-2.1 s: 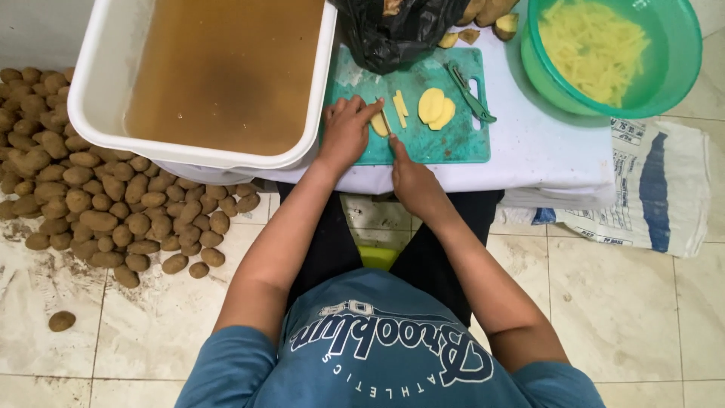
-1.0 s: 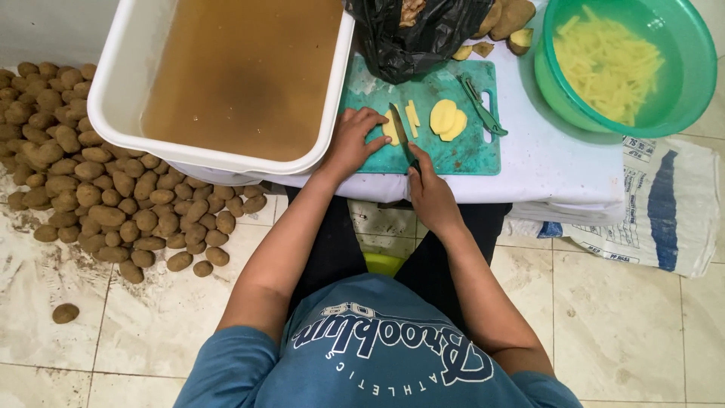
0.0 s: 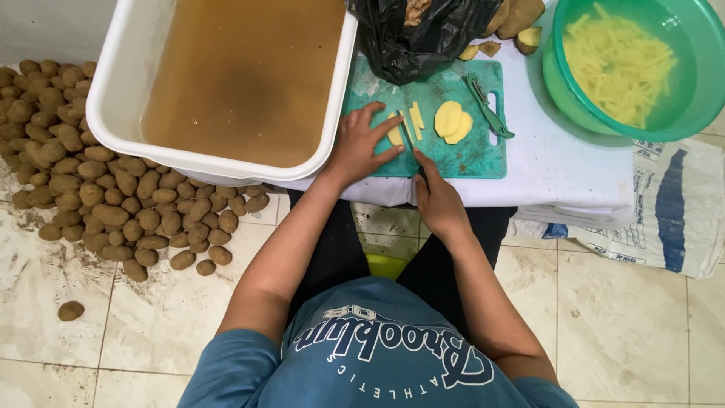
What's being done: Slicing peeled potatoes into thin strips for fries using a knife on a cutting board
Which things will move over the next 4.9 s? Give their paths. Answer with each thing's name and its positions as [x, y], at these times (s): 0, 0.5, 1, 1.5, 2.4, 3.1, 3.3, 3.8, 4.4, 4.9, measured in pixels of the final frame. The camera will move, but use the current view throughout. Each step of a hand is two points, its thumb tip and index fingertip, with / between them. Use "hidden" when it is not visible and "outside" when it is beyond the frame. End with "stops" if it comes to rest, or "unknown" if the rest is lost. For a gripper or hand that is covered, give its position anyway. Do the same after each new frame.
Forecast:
left hand: [402, 149]/[401, 119] [405, 146]/[405, 111] [385, 133]/[388, 127] [387, 132]/[389, 125] [384, 133]/[390, 114] [373, 135]/[389, 130] [372, 134]/[389, 129] [374, 134]/[387, 132] [374, 136]/[389, 133] [372, 135]/[389, 125]

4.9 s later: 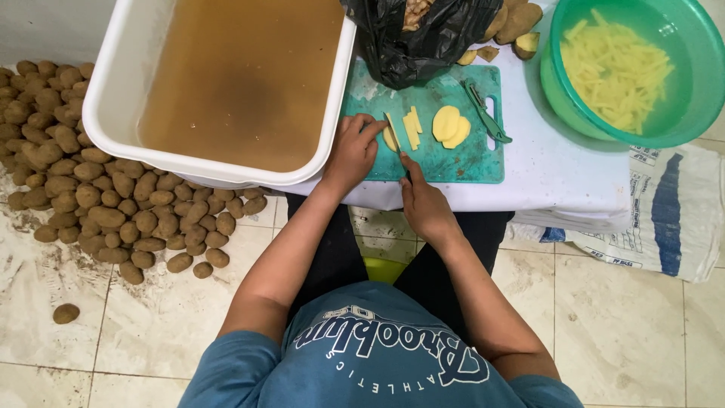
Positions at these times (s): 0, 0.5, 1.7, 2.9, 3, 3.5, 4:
black-handled kitchen knife: [401, 154] [400, 155] [405, 161] [408, 155] [408, 154] [406, 154] [427, 157]
right hand: [408, 181]/[404, 156] [407, 182]/[403, 160] [414, 179]/[409, 155] [415, 180]/[412, 154] [414, 179]/[411, 153] [411, 180]/[408, 157] [436, 169]/[433, 144]

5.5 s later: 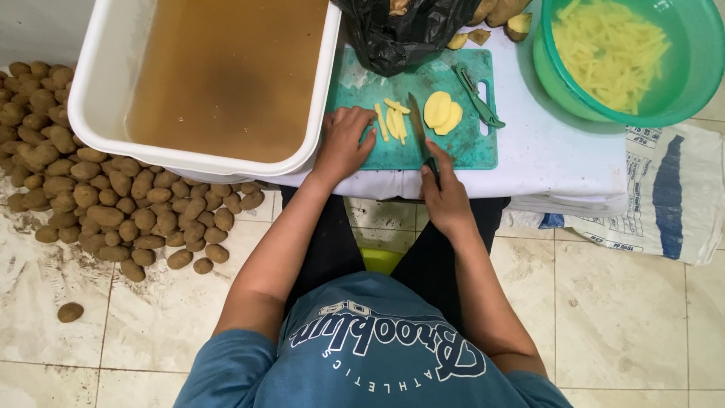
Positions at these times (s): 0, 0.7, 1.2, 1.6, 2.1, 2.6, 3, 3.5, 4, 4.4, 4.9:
black-handled kitchen knife: [424, 144] [418, 142] [443, 136] [434, 128] [436, 135] stops
bunch of cut potato strips: [393, 120] [397, 122] [397, 121] [397, 121] [388, 115] [388, 113] [423, 94] [464, 69] [402, 74] [644, 2] [600, 68]
thick oval peeled potato slice: [437, 109] [437, 109] [447, 98] [455, 95] stops
right hand: [428, 170]/[428, 143] [425, 178]/[421, 146] [444, 165]/[445, 136] [431, 157]/[430, 135] [382, 125]/[390, 99] [385, 121]/[397, 99] [438, 84]/[426, 69] [441, 70]/[458, 70] [400, 80]/[407, 76] [540, 31]/[528, 41] [579, 63]/[582, 69]

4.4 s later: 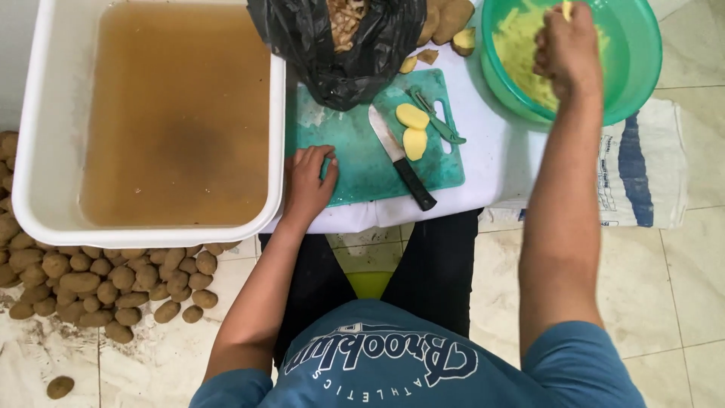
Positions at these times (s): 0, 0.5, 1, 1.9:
bunch of cut potato strips: [564, 16] [543, 71] [539, 61] [576, 72]
right hand: [476, 51]/[468, 59] [524, 68]/[528, 72] [535, 49]/[531, 56] [610, 23]/[586, 42]

